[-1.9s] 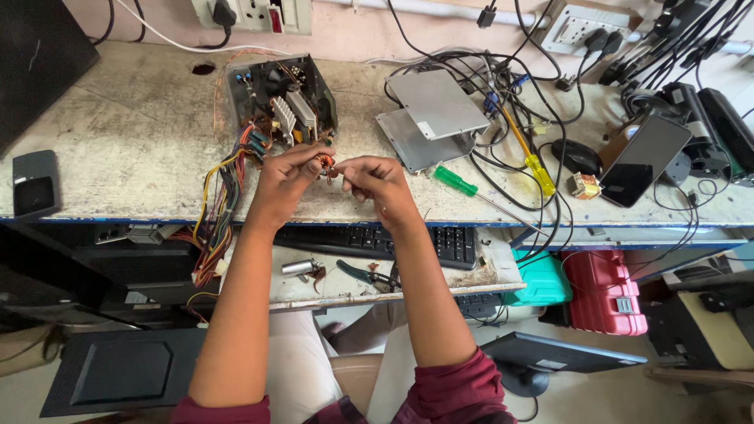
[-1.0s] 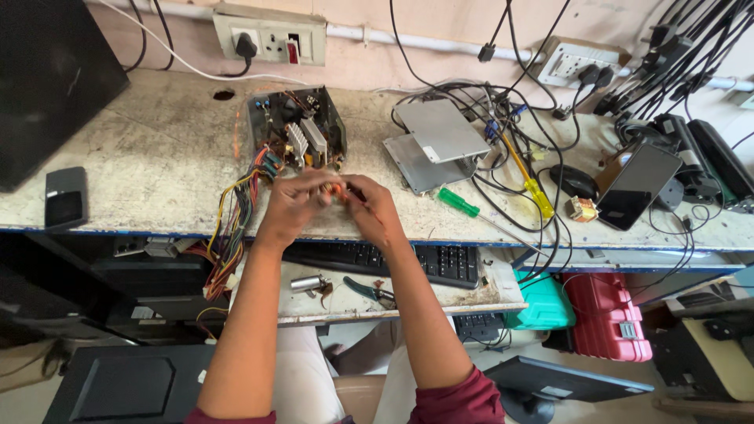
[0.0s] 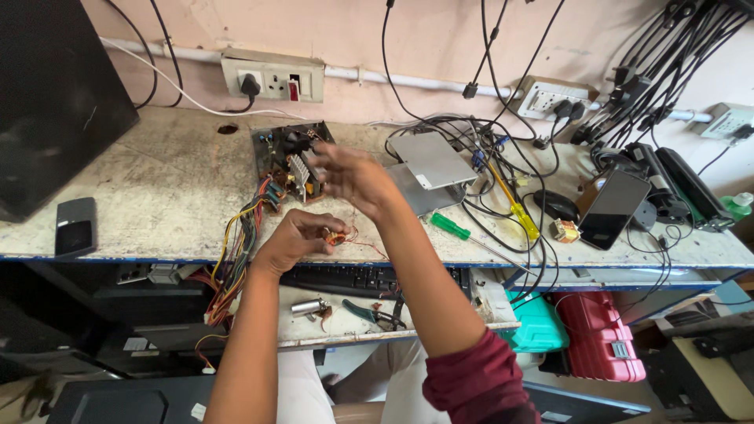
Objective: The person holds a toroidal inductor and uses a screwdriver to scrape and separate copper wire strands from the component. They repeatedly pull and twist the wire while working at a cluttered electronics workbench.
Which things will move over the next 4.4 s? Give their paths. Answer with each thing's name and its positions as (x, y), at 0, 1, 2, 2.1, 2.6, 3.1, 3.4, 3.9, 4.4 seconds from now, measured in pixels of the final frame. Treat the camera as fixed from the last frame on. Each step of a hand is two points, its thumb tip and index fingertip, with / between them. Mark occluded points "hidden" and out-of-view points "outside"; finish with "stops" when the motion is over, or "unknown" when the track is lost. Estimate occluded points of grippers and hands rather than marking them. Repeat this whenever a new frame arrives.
toroidal inductor with copper wire: (335, 237) (309, 212) (352, 220) (368, 213) (392, 136) (388, 116) (357, 87) (373, 97) (365, 96)
left hand: (333, 253)/(341, 230) (293, 219)/(317, 204) (363, 243)/(347, 217) (374, 239)/(362, 211) (397, 164)/(391, 127) (394, 130)/(387, 105) (356, 93)/(357, 80) (362, 91)/(375, 87) (358, 92)/(366, 91)
right hand: (332, 150)/(317, 148) (328, 243)/(325, 224) (378, 227)/(381, 217) (391, 215)/(394, 203) (416, 149)/(420, 137) (409, 115)/(415, 103) (413, 114)/(416, 101) (463, 103)/(463, 83) (457, 121)/(473, 113)

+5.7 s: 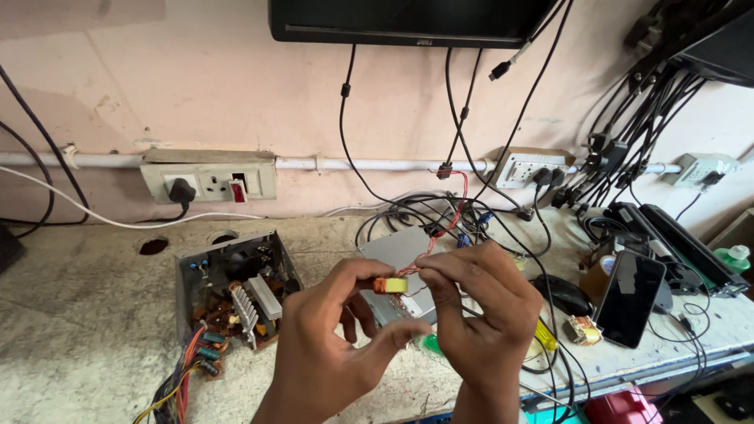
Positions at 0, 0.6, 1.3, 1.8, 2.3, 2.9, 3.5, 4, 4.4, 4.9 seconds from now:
toroidal inductor with copper wire: (390, 285) (386, 266) (372, 263) (349, 262) (354, 268) (366, 281) (373, 278) (381, 289) (387, 304) (381, 296)
left hand: (425, 331)/(386, 279) (384, 279)/(374, 253) (366, 263)/(371, 250) (333, 255)/(352, 252) (378, 273)/(371, 247) (376, 285)/(384, 271) (391, 320)/(384, 258) (393, 308)/(393, 264) (404, 333)/(396, 271) (400, 329)/(388, 268)
right hand: (425, 266)/(428, 256) (409, 239)/(405, 240) (386, 277)/(393, 271) (376, 309)/(389, 296) (378, 287)/(390, 264) (415, 270)/(416, 240) (392, 269)/(391, 271) (403, 271)/(400, 272) (392, 280)/(386, 288) (379, 284)/(369, 287)

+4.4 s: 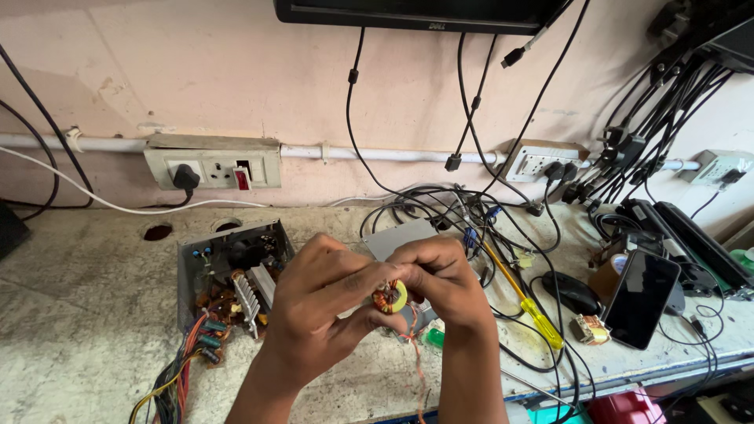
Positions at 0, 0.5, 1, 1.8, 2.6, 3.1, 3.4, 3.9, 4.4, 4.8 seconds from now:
toroidal inductor with copper wire: (390, 296) (384, 287) (368, 295) (352, 273) (351, 266) (340, 250) (334, 252) (352, 251) stops
left hand: (407, 326)/(400, 263) (403, 322)/(392, 259) (377, 327)/(392, 274) (361, 304)/(364, 254) (359, 298)/(362, 245) (353, 274)/(347, 236) (343, 276)/(344, 237) (366, 275)/(354, 236) (356, 266)/(352, 239) (350, 265)/(351, 236)
right hand: (396, 271)/(389, 278) (382, 274)/(372, 277) (377, 272)/(373, 280) (369, 277)/(360, 263) (350, 264)/(347, 266) (350, 256)/(348, 244) (349, 262)/(346, 259) (406, 215)/(393, 218) (369, 259)/(369, 249) (352, 273)/(376, 263)

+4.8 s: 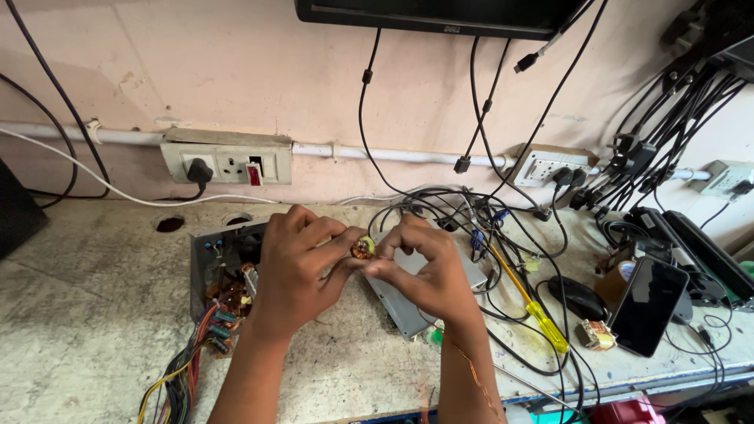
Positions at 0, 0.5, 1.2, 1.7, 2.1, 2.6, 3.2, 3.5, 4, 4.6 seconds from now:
toroidal inductor with copper wire: (363, 247) (347, 239) (337, 236) (327, 235) (330, 232) (331, 227) (324, 231) (341, 241) (360, 248) (348, 245)
left hand: (361, 262)/(364, 234) (353, 254)/(348, 224) (354, 254)/(342, 215) (326, 253)/(343, 218) (340, 248)/(339, 211) (339, 241)/(339, 214) (320, 246)/(343, 221) (345, 260)/(351, 232) (359, 260)/(369, 231) (338, 251)/(365, 229)
right hand: (363, 269)/(387, 261) (380, 297)/(381, 289) (369, 303)/(381, 240) (369, 265)/(360, 263) (363, 277)/(348, 253) (352, 273)/(337, 263) (363, 259)/(350, 252) (394, 234)/(394, 217) (373, 254)/(377, 243) (370, 255)/(379, 244)

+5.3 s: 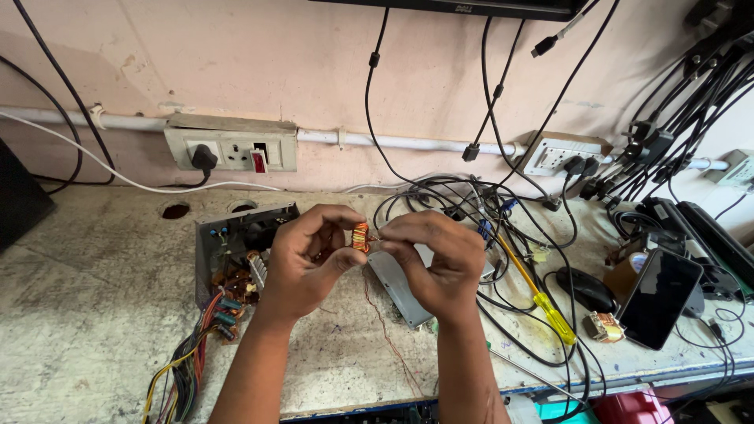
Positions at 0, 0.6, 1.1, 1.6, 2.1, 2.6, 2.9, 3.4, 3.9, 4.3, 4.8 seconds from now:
toroidal inductor with copper wire: (360, 238) (360, 240) (369, 249) (359, 231) (359, 237) (357, 241) (355, 236) (360, 242) (365, 251) (382, 272) (373, 236)
left hand: (366, 257)/(360, 223) (372, 258)/(362, 225) (382, 267)/(373, 235) (362, 246)/(355, 213) (358, 254)/(362, 224) (357, 260)/(360, 225) (354, 251)/(356, 218) (360, 259)/(364, 227) (371, 272)/(373, 240) (382, 303)/(391, 259) (358, 233)/(377, 219)
right hand: (382, 239)/(386, 229) (382, 237)/(378, 230) (381, 246)/(380, 239) (381, 242)/(375, 232) (375, 249)/(377, 245) (377, 246)/(377, 238) (377, 239)/(377, 235) (379, 247)/(388, 248) (376, 257)/(391, 249) (399, 273)/(385, 234) (385, 241)/(401, 224)

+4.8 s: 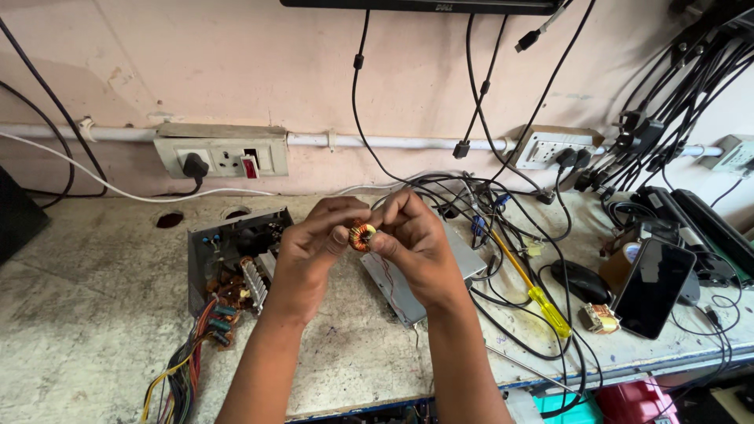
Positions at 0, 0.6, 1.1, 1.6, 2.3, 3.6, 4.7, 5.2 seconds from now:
toroidal inductor with copper wire: (362, 237) (356, 247) (354, 245) (359, 225) (353, 217) (362, 232) (346, 226) (370, 241)
green-handled screwdriver: (489, 347) (489, 347) (489, 347) (489, 347) (489, 347) (489, 347) (498, 341) (497, 396)
left hand: (347, 234)/(366, 219) (342, 234)/(347, 231) (335, 233)/(343, 239) (347, 232)/(353, 217) (343, 224)/(344, 204) (386, 259)/(366, 213) (348, 237)/(363, 216) (383, 256)/(385, 230)
right hand: (374, 241)/(390, 223) (358, 279)/(368, 235) (357, 266)/(364, 233) (351, 246)/(367, 223) (360, 229)/(358, 201) (377, 223)/(373, 223) (499, 347)/(496, 327) (493, 386)/(516, 385)

